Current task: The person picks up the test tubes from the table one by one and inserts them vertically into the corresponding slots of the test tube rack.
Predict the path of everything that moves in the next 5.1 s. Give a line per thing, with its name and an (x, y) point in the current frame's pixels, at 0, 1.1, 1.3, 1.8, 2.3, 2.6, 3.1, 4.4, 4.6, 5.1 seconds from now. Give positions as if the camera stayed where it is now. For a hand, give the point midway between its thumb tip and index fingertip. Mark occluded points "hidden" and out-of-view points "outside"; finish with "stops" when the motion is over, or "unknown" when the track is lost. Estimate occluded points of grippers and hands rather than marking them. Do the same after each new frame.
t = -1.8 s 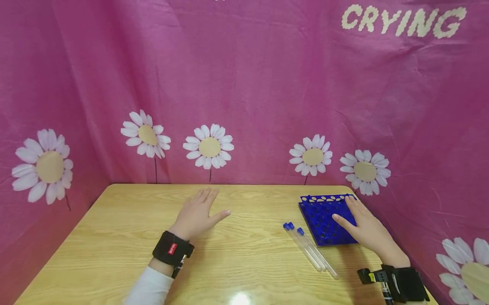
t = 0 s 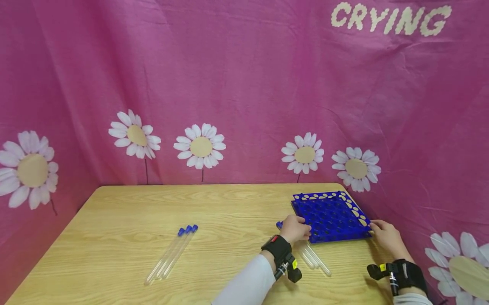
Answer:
blue test tube rack: (331, 217) (332, 212) (327, 209) (316, 204) (298, 201) (288, 201) (268, 204) (240, 239) (240, 242) (240, 244)
left hand: (308, 220) (307, 214) (303, 210) (289, 204) (270, 201) (259, 202) (237, 207) (208, 242) (208, 245) (208, 248)
right hand: (369, 219) (369, 216) (366, 213) (352, 209) (334, 204) (324, 204) (305, 208) (278, 248) (278, 251) (277, 253)

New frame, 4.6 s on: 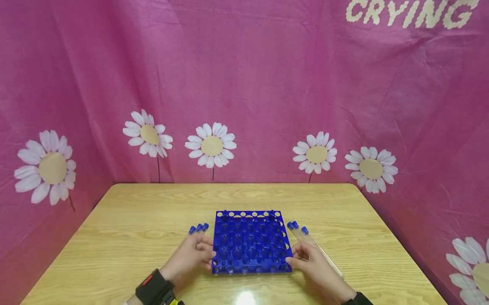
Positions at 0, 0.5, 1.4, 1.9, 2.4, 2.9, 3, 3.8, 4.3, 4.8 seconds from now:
clear test tube with blue cap: (189, 234) (189, 234) (189, 234) (179, 249) (181, 248) (181, 240) (182, 237) (208, 212) (215, 218) (216, 225)
left hand: (219, 244) (218, 246) (193, 232) (193, 238) (194, 237) (198, 226) (199, 224) (214, 200) (220, 208) (222, 214)

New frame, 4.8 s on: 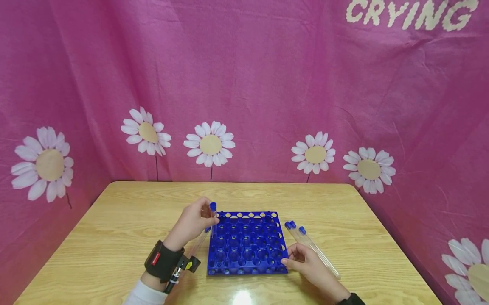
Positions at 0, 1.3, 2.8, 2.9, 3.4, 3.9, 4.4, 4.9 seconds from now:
clear test tube with blue cap: (186, 246) (186, 246) (180, 240) (180, 238) (183, 224) (199, 214) (225, 216) (232, 221)
left hand: (220, 213) (202, 213) (190, 231) (190, 228) (194, 211) (203, 203) (228, 209) (235, 214)

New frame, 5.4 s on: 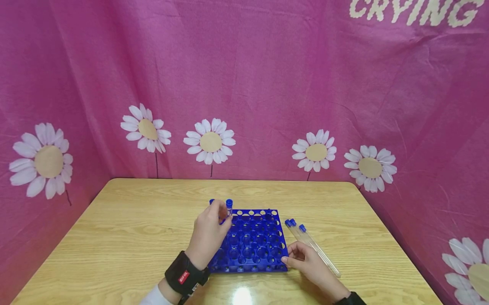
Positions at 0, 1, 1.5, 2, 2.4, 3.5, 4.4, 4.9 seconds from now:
clear test tube with blue cap: (229, 219) (230, 222) (229, 221) (230, 209) stops
clear test tube with blue cap: (194, 248) (194, 248) (194, 248) (194, 248) (194, 248) (195, 245) (195, 223) (211, 217)
left hand: (233, 212) (232, 214) (231, 211) (218, 205) (206, 211) (203, 233) (203, 210) (217, 206)

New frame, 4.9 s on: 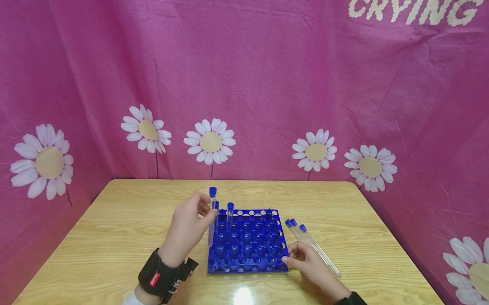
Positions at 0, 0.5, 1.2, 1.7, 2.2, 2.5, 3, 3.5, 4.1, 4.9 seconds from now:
clear test tube with blue cap: (212, 217) (234, 218) (240, 221) stops
left hand: (218, 206) (237, 212) (244, 213) (245, 214) (245, 214) (245, 214) (245, 213) (219, 195) (214, 207) (219, 218)

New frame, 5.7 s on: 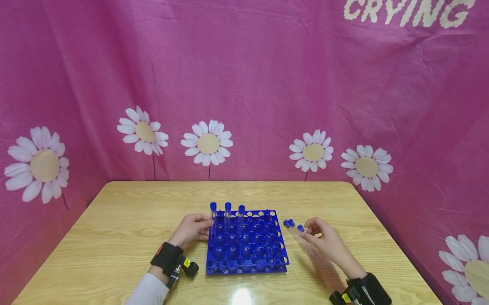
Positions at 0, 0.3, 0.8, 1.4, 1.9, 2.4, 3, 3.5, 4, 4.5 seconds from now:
clear test tube with blue cap: (303, 246) (303, 246) (303, 246) (284, 229) (293, 227) (295, 217) (272, 207) (259, 208) (256, 214) (254, 216)
right hand: (303, 228) (301, 228) (297, 229) (293, 228) (295, 226) (292, 208) (273, 197) (262, 202) (258, 210) (256, 213)

